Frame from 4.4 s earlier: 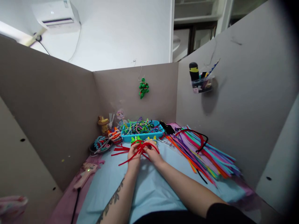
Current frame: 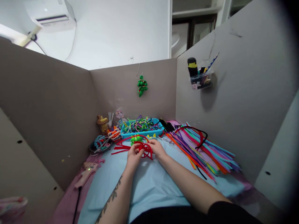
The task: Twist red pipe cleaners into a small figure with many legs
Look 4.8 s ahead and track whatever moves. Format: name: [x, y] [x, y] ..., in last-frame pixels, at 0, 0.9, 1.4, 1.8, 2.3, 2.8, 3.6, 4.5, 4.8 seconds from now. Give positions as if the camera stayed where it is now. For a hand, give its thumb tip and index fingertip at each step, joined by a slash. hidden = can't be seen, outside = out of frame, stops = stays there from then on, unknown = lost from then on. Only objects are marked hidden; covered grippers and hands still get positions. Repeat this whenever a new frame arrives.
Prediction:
red pipe cleaner figure: [143, 148] [147, 152] [143, 149] [143, 149] [143, 147] [140, 146] [137, 149] [142, 148] [141, 147]
left hand: [144, 149]/[140, 145] [147, 154]/[146, 150] [143, 150]/[141, 146] [143, 149]/[141, 145] [142, 147]/[140, 144] [139, 146]/[137, 144] [135, 144]/[133, 145] [145, 150]/[141, 146] [142, 147]/[137, 144]

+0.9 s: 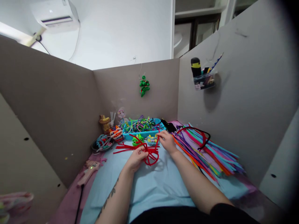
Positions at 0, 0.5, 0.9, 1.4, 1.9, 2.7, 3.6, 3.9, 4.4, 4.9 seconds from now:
red pipe cleaner figure: [149, 152] [145, 148] [145, 148] [144, 146] [142, 146] [139, 149] [144, 147] [143, 147] [140, 147] [144, 148]
left hand: [149, 153]/[148, 150] [145, 149]/[143, 145] [145, 148]/[143, 145] [144, 147]/[142, 143] [141, 146]/[139, 143] [137, 144]/[134, 145] [147, 150]/[143, 145] [144, 146]/[139, 144] [139, 145]/[136, 144] [145, 147]/[142, 144]
right hand: [160, 137]/[155, 135] [159, 135]/[157, 134] [154, 138]/[153, 137] [147, 148]/[146, 149] [149, 154]/[145, 153] [150, 154]/[145, 149] [147, 144]/[147, 145] [150, 147]/[144, 144] [144, 156]/[141, 156] [148, 145]/[145, 145]

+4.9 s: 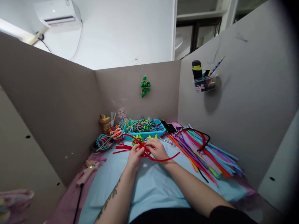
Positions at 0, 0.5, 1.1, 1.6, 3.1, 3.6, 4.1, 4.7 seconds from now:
right hand: [147, 146]/[145, 146] [148, 145]/[148, 148] [148, 147]/[145, 149] [147, 146]/[146, 149] [150, 148]/[145, 149] [145, 147]/[144, 147] [143, 154]/[139, 155] [146, 148]/[143, 148]

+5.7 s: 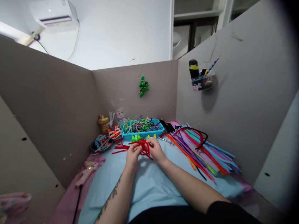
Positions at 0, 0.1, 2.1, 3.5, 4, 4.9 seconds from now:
right hand: [146, 144]/[146, 146] [147, 144]/[147, 147] [145, 147]/[145, 146] [146, 142]/[147, 146] [148, 140]/[147, 146] [157, 137]/[153, 136]

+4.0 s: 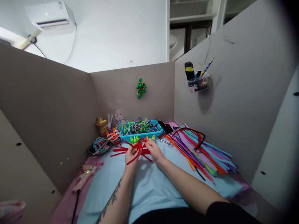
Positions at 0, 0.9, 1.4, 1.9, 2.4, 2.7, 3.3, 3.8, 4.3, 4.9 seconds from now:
left hand: [142, 149]/[138, 144] [142, 150]/[139, 147] [142, 150]/[138, 147] [144, 151]/[141, 146] [146, 153]/[143, 148] [146, 152]/[143, 146] [138, 148]/[134, 143] [136, 148]/[133, 147] [139, 149]/[136, 145] [143, 150]/[138, 146]
right hand: [146, 142]/[146, 148] [156, 139]/[152, 138] [153, 142]/[149, 141] [152, 139]/[150, 142] [154, 138]/[151, 137] [150, 141]/[150, 141] [144, 151]/[142, 145] [139, 164]/[134, 166] [145, 145]/[143, 143] [144, 146]/[144, 146]

